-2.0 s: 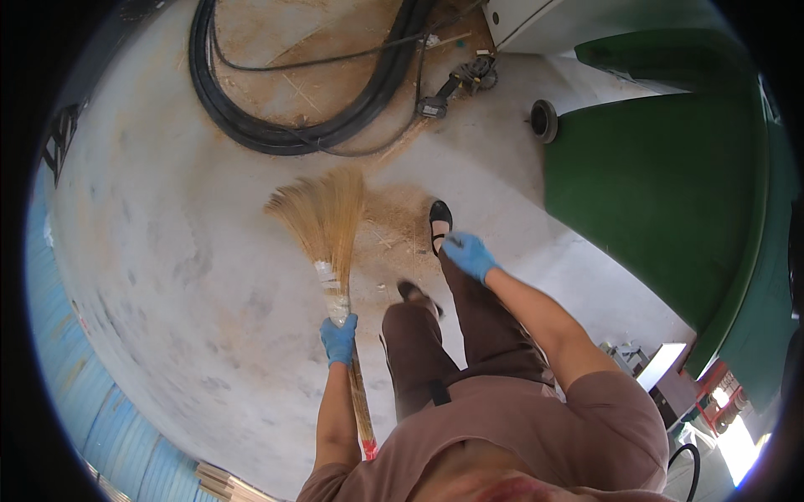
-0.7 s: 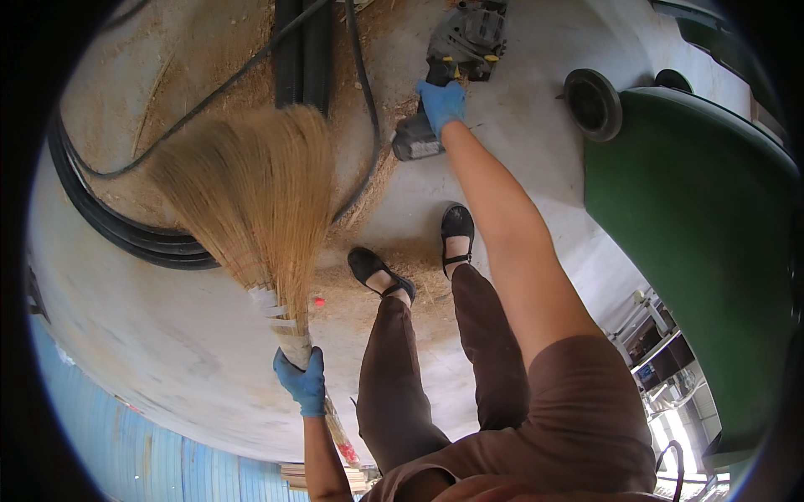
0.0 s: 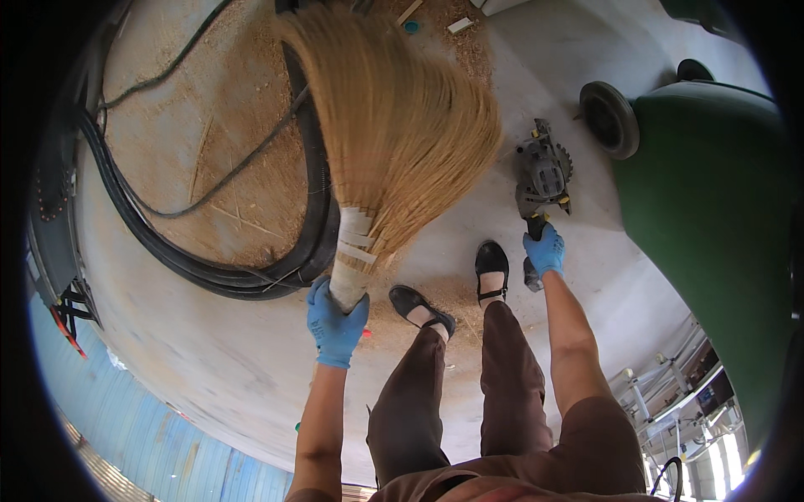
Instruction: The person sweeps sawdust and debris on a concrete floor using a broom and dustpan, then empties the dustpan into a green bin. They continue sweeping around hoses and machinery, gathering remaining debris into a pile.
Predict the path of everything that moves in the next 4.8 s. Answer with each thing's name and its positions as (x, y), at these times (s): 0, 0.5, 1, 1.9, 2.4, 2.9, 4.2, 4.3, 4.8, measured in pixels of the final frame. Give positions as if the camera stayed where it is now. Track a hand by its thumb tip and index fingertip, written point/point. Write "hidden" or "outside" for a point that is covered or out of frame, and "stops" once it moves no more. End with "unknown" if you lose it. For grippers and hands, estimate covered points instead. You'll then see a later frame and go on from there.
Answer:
straw broom with red-taped handle: (354, 245) (390, 242) (481, 162) (436, 312) (400, 411) (442, 345) (378, 120) (374, 121) (370, 116)
left hand: (362, 296)/(332, 279) (391, 299)/(361, 280) (509, 212)/(470, 180) (475, 356)/(459, 344) (442, 414)/(438, 411) (530, 417)/(492, 385) (385, 415)/(369, 397) (384, 416)/(369, 398) (376, 414)/(364, 396)
right hand: (524, 233)/(540, 227) (505, 268)/(517, 252) (451, 393)/(490, 337) (476, 414)/(478, 381) (467, 473)/(465, 433) (541, 476)/(551, 407) (333, 232)/(378, 197) (331, 224)/(372, 190) (345, 231)/(377, 193)

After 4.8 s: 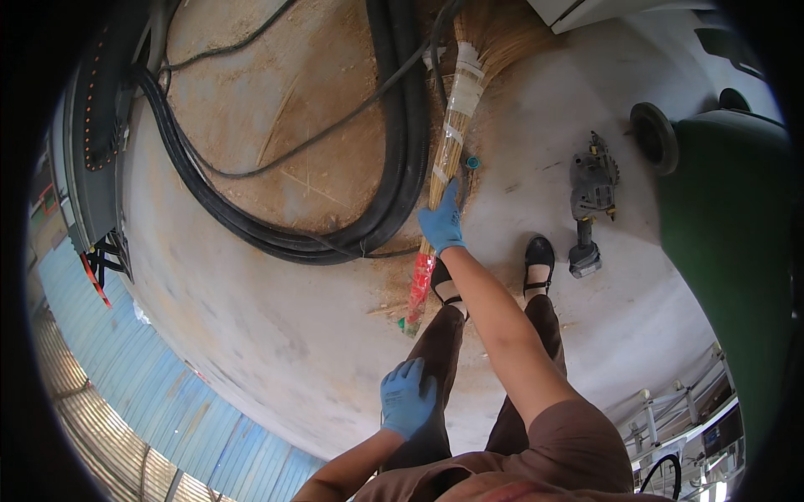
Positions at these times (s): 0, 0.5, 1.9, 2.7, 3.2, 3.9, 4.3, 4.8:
straw broom with red-taped handle: (459, 110) (487, 126) (557, 257) (556, 305) (585, 329) (600, 203) (584, 176) (576, 163)
crumpled white paper: (433, 58) (433, 58) (429, 111) hidden hidden hidden hidden hidden
left hand: (431, 379)/(423, 361) (437, 387)/(428, 369) (430, 124)/(426, 114) unknown
right hand: (424, 209)/(456, 180) (498, 220)/(512, 181) (591, 367)/(602, 328) (551, 354)/(560, 335) (572, 375)/(592, 341) (591, 328)/(615, 283) (590, 274)/(591, 269) (577, 256)/(577, 249)

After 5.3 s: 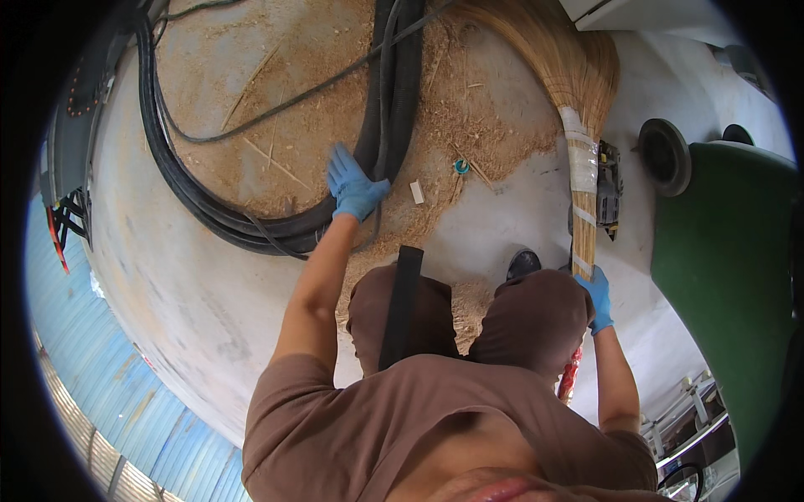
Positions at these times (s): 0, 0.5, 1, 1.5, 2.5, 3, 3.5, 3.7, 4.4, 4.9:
straw broom with red-taped handle: (583, 166) (581, 150) (552, 97) (518, 137) (433, 188) (501, 170) (448, 42) (344, 77) (403, 239) (472, 134)
bundle of black hoses and cables: (337, 211) (344, 207) (332, 214) (322, 210) (320, 217) (316, 215) (313, 218) (313, 220) (313, 215) (319, 212)
left hand: (380, 180)/(342, 144) (388, 191)/(353, 143) (365, 206)/(325, 146) (357, 213)/(316, 150) (351, 213)/(309, 151) (343, 215)/(301, 150) (338, 218)/(298, 150) (340, 219)/(300, 151) stops
right hand: (576, 276)/(579, 268) (575, 267)/(579, 259) (547, 200)/(551, 196) (548, 242)/(557, 228) (521, 252)/(525, 235) (554, 264)/(562, 248) (483, 116)/(492, 107) (443, 146)/(445, 130) (502, 253)/(501, 234) (546, 220)/(555, 203)

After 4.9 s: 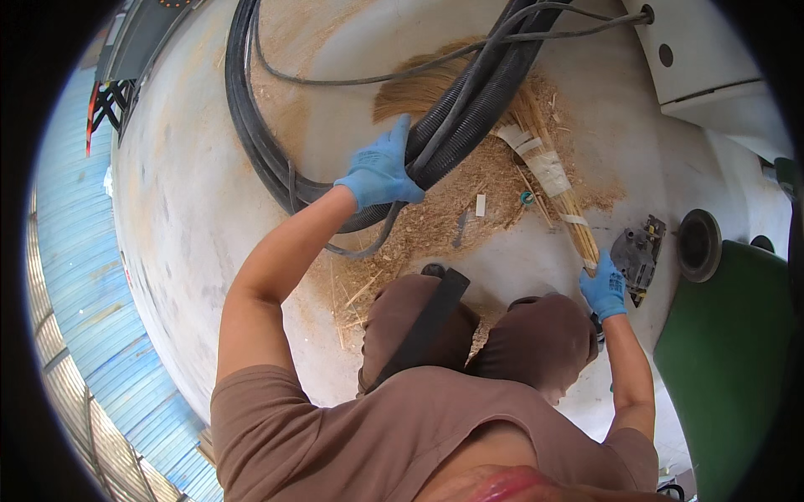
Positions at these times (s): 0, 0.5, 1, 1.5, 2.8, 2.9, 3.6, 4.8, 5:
straw broom with red-taped handle: (545, 171) (529, 159) (527, 161) (524, 164) (475, 206) (464, 226) (568, 204) (466, 325) (594, 293)
bundle of black hoses and cables: (383, 186) (404, 192) (405, 195) (397, 191) (363, 188) (363, 188) (347, 184) (344, 195) (339, 194)
left hand: (418, 194)/(401, 118) (439, 198)/(419, 132) (437, 129)/(433, 136) (432, 113)/(444, 154) (420, 87)/(450, 125) (415, 85)/(443, 125) (386, 77)/(414, 114) (403, 91)/(405, 122) (401, 80)/(407, 110)
right hand: (585, 271)/(597, 258) (562, 259)/(570, 251) (561, 270)/(570, 260) (545, 269)/(556, 254) (549, 292)/(551, 258) (546, 297)/(546, 262) (611, 308)/(624, 272) (503, 463)/(522, 411) (576, 441)/(611, 399)

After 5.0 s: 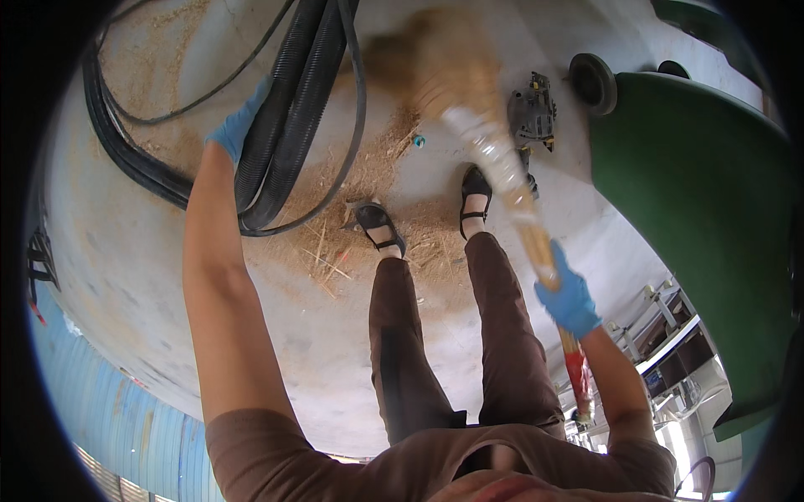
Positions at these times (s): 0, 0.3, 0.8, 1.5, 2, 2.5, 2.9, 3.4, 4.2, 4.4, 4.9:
straw broom with red-taped handle: (498, 161) (515, 123) (354, 262) (327, 359) (271, 340) (142, 305) (62, 197) hidden hidden hidden hidden
bundle of black hoses and cables: (264, 188) (263, 189) (267, 188) (295, 165) (102, 86) stops
left hand: (262, 79)/(279, 94) (265, 79)/(283, 102) (270, 79)/(287, 100) (333, 139)/(304, 127) (278, 385)/(245, 371) (306, 384)/(311, 377) (193, 345)/(202, 329) (53, 200)/(57, 201) unknown
right hand: (540, 281)/(552, 238) (523, 222)/(528, 194) (402, 330)/(397, 306) (370, 395)/(358, 360) (363, 404)/(352, 365) (242, 395)/(233, 344) (107, 298)/(120, 249) unknown

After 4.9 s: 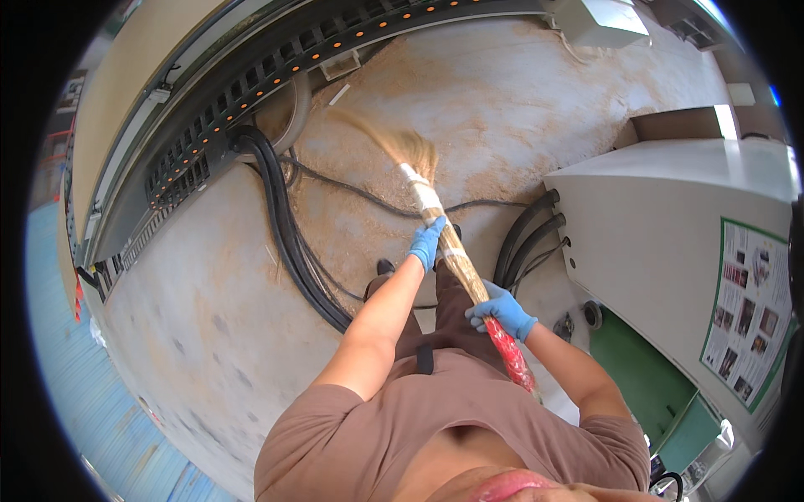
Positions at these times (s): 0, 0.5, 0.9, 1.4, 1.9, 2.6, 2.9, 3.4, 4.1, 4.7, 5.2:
straw broom with red-taped handle: (430, 205) (457, 94) (418, 100) (384, 151) (438, 97) (354, 152) (371, 167) (488, 88) (395, 172) (391, 151) (484, 147)
left hand: (443, 217)/(442, 221) (374, 272)/(356, 264) (370, 270)/(359, 266) (375, 265)/(366, 264) (375, 264)/(368, 264) (375, 264)/(368, 265) (374, 262)/(368, 264) (374, 264)/(367, 264) (378, 259)/(372, 262) stops
right hand: (476, 311)/(469, 283) (452, 137)/(457, 127) (427, 142)/(432, 127) (443, 189)/(434, 172) (467, 166)/(471, 143) (399, 192)/(390, 172) (433, 221)/(427, 200) (484, 125)/(490, 117) (427, 251)/(430, 230) (403, 211)/(408, 195) (469, 226)/(484, 216)

